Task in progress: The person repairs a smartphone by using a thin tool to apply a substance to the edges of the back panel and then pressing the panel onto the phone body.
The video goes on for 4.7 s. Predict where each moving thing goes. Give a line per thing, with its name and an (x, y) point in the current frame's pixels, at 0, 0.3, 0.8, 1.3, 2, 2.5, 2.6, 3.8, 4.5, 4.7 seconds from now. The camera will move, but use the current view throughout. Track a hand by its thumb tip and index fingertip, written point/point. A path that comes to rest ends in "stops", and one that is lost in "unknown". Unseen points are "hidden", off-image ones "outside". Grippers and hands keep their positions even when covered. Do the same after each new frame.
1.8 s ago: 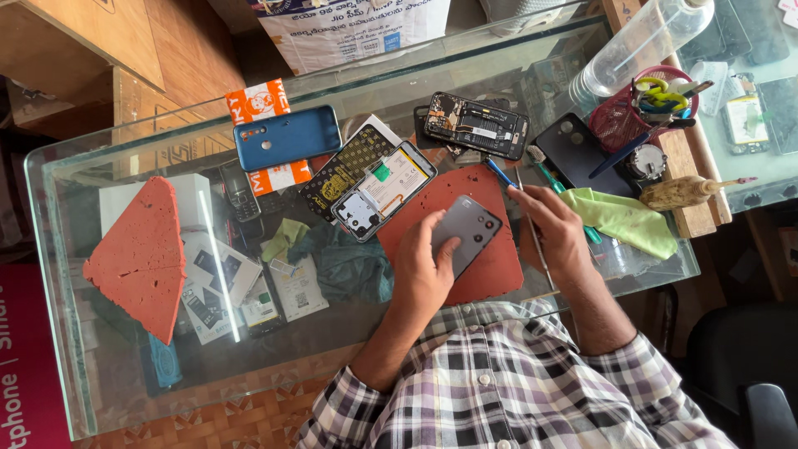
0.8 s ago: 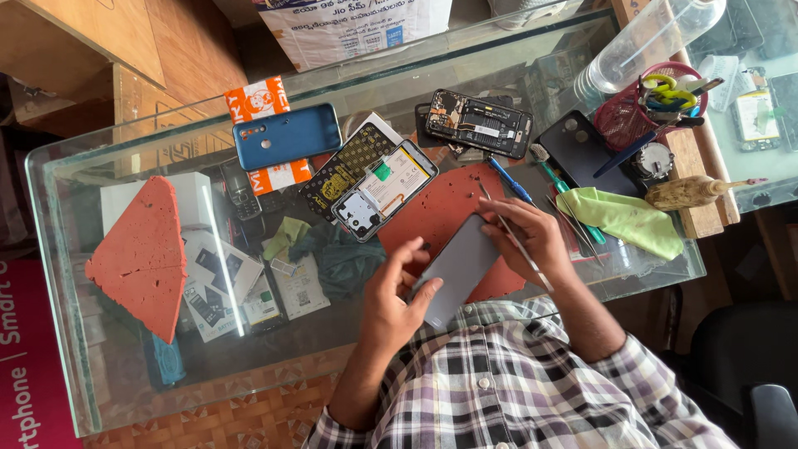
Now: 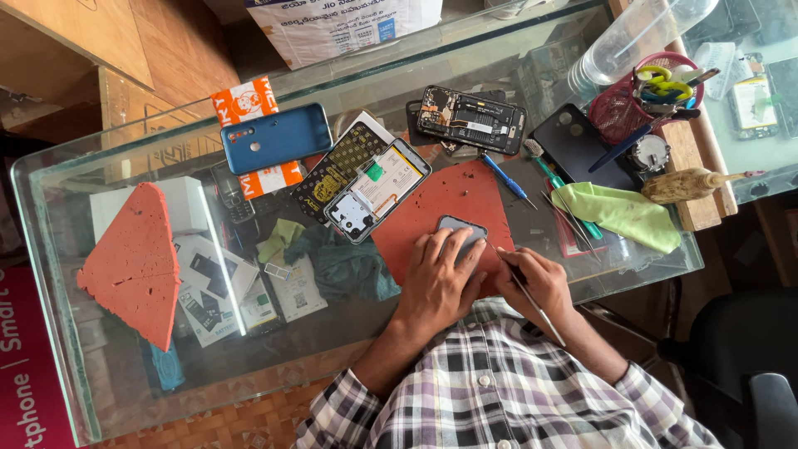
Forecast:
thin metal pry tool: (531, 299) (525, 299) (519, 295) (523, 297) (525, 297) (534, 296) (531, 296) (542, 283) (542, 293) (536, 297)
right hand: (505, 265)/(503, 251) (501, 266)/(501, 252) (496, 261)/(501, 254) (497, 262)/(501, 253) (498, 264)/(501, 254) (503, 262)/(504, 254) (502, 264)/(504, 255) (506, 249)/(500, 234) (514, 262)/(510, 252) (509, 264)/(505, 255)

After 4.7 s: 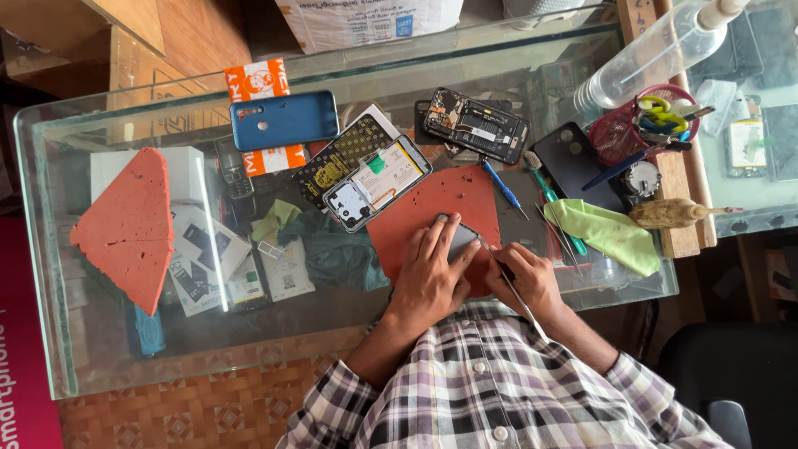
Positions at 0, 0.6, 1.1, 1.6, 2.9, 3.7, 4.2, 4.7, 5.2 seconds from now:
grey smartphone with back panel: (441, 253) (447, 248) (418, 244) (425, 253) (439, 249) stops
thin metal pry tool: (517, 296) (514, 302) (507, 289) (512, 293) (523, 294) (526, 293) (524, 294) (496, 269) (500, 278)
left hand: (463, 280)/(475, 241) (458, 270)/(477, 239) (427, 262)/(445, 240) (445, 269)/(465, 240) (465, 269)/(480, 239) (463, 271)/(478, 240) (465, 270)/(479, 239) (480, 264)/(493, 232) (489, 264)/(491, 240)
right hand: (495, 262)/(493, 253) (483, 268)/(497, 265) (488, 265)/(491, 259) (492, 268)/(495, 262) (498, 258)/(503, 252) (497, 257)/(500, 251) (496, 254)/(500, 252) (498, 261)/(501, 226) (567, 291)/(587, 261)

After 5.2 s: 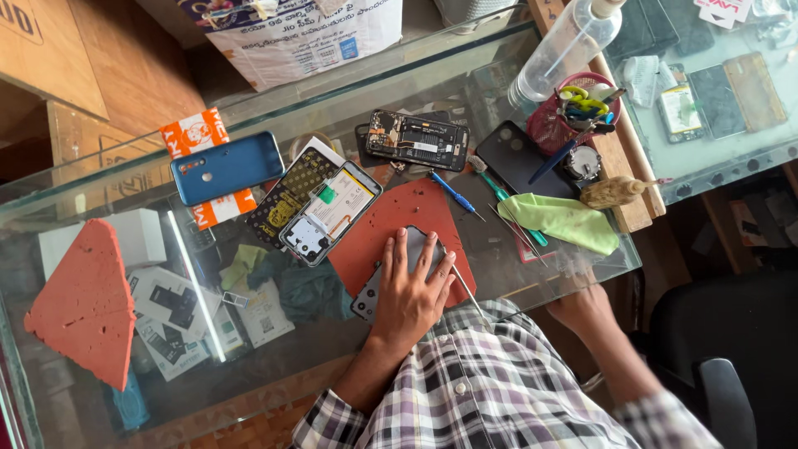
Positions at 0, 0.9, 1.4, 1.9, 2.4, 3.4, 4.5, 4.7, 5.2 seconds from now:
right hand: (542, 288)/(557, 255) (547, 213)/(531, 207) (553, 250)/(569, 256) (553, 246)/(578, 231) (530, 265)/(555, 234) (553, 267)/(549, 243) (533, 257)/(543, 226) (508, 232)/(512, 210) (500, 233)/(498, 207)

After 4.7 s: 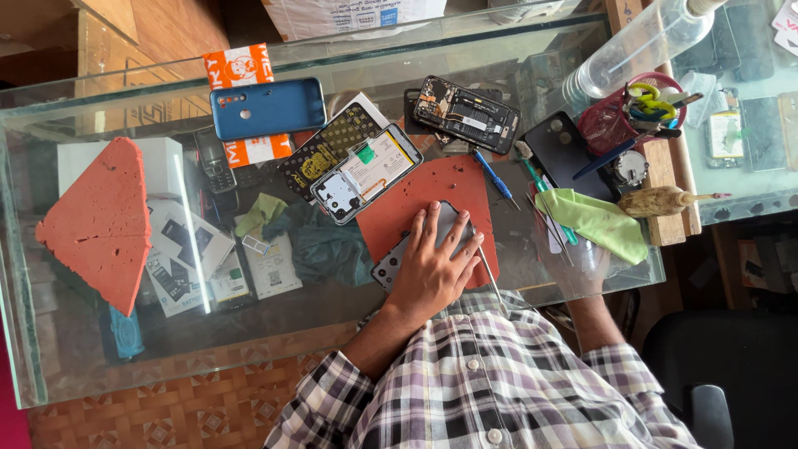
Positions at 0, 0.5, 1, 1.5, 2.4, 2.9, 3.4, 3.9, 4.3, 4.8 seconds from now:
thin metal pry tool: (491, 274) (491, 274) (491, 274) (491, 274) (491, 274) (491, 274) (483, 247) (526, 255) (522, 278) (519, 293)
left hand: (478, 262)/(479, 236) (477, 262)/(478, 236) (477, 262)/(479, 236) (478, 263)/(478, 236) (477, 263)/(477, 237) (461, 258)/(446, 222) (456, 257)/(458, 238) (459, 253)/(454, 227) (451, 262)/(468, 238) (453, 260)/(466, 236)
right hand: (537, 220)/(546, 199) (534, 218)/(537, 192) (532, 220)/(535, 199) (533, 222)/(536, 206) (529, 224)/(531, 217) (547, 326)/(550, 323) (478, 249)/(490, 243) (520, 252)/(508, 244) (497, 254)/(494, 235) (484, 257)/(484, 248)

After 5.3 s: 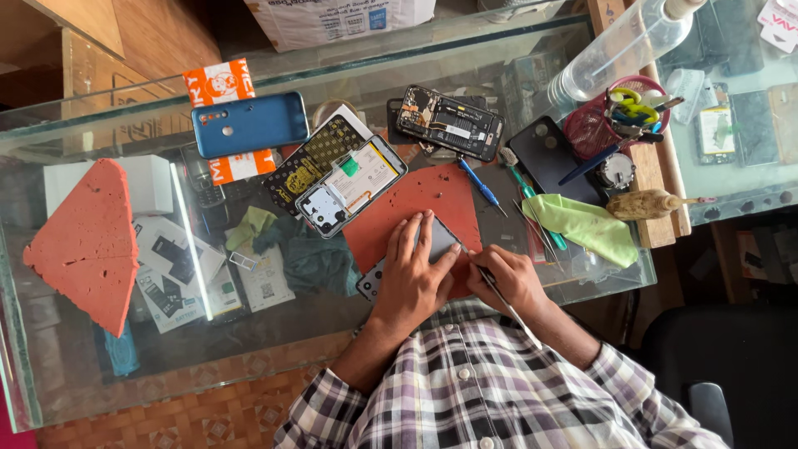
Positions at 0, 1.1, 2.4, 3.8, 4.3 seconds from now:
grey smartphone with back panel: (411, 258) (411, 261) (417, 276) (402, 282) (406, 271)
thin metal pry tool: (507, 303) (511, 281) (525, 282) (520, 306) (497, 310)
left hand: (447, 268)/(454, 246) (445, 272)/(450, 247) (450, 275)/(451, 265) (356, 286)/(347, 270) (444, 287)/(450, 264)
right hand: (470, 266)/(473, 260) (479, 256)/(479, 251) (483, 278)/(478, 275) (480, 273)/(482, 268) (471, 284)/(473, 275)

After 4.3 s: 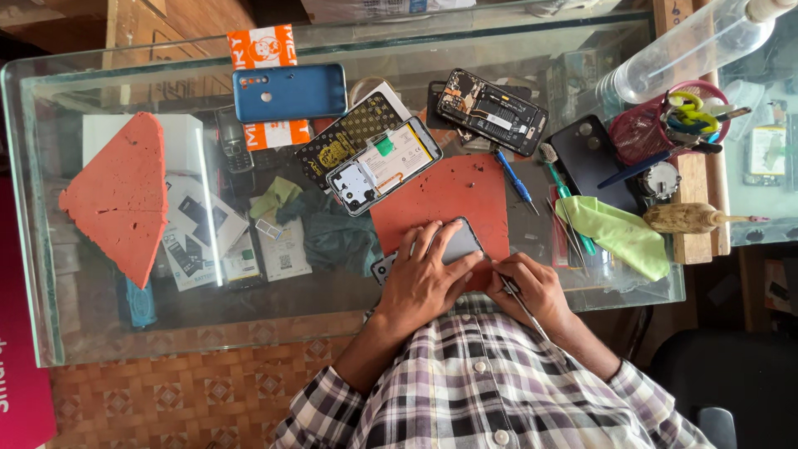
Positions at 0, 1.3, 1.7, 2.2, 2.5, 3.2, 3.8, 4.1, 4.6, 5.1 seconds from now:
grey smartphone with back panel: (430, 256) (428, 254) (427, 254) (427, 254) (428, 254) (438, 279) (525, 302) (525, 307) (524, 320) (522, 315)
thin metal pry tool: (522, 304) (528, 315) (524, 303) (524, 306) (528, 309) (546, 258) (562, 248) stops
left hand: (468, 275)/(477, 253) (469, 274)/(476, 253) (468, 275)/(475, 252) (469, 274)/(474, 253) (468, 273)/(476, 251) (471, 249)/(462, 227) (499, 264)/(501, 249) (494, 274)/(492, 274) stops
right hand: (495, 275)/(498, 267) (491, 273)/(496, 267) (492, 268)/(496, 261) (492, 267)/(494, 260) (494, 267)/(496, 262) (546, 243)/(529, 208) (519, 299)/(529, 293) (516, 314)/(536, 308) stops

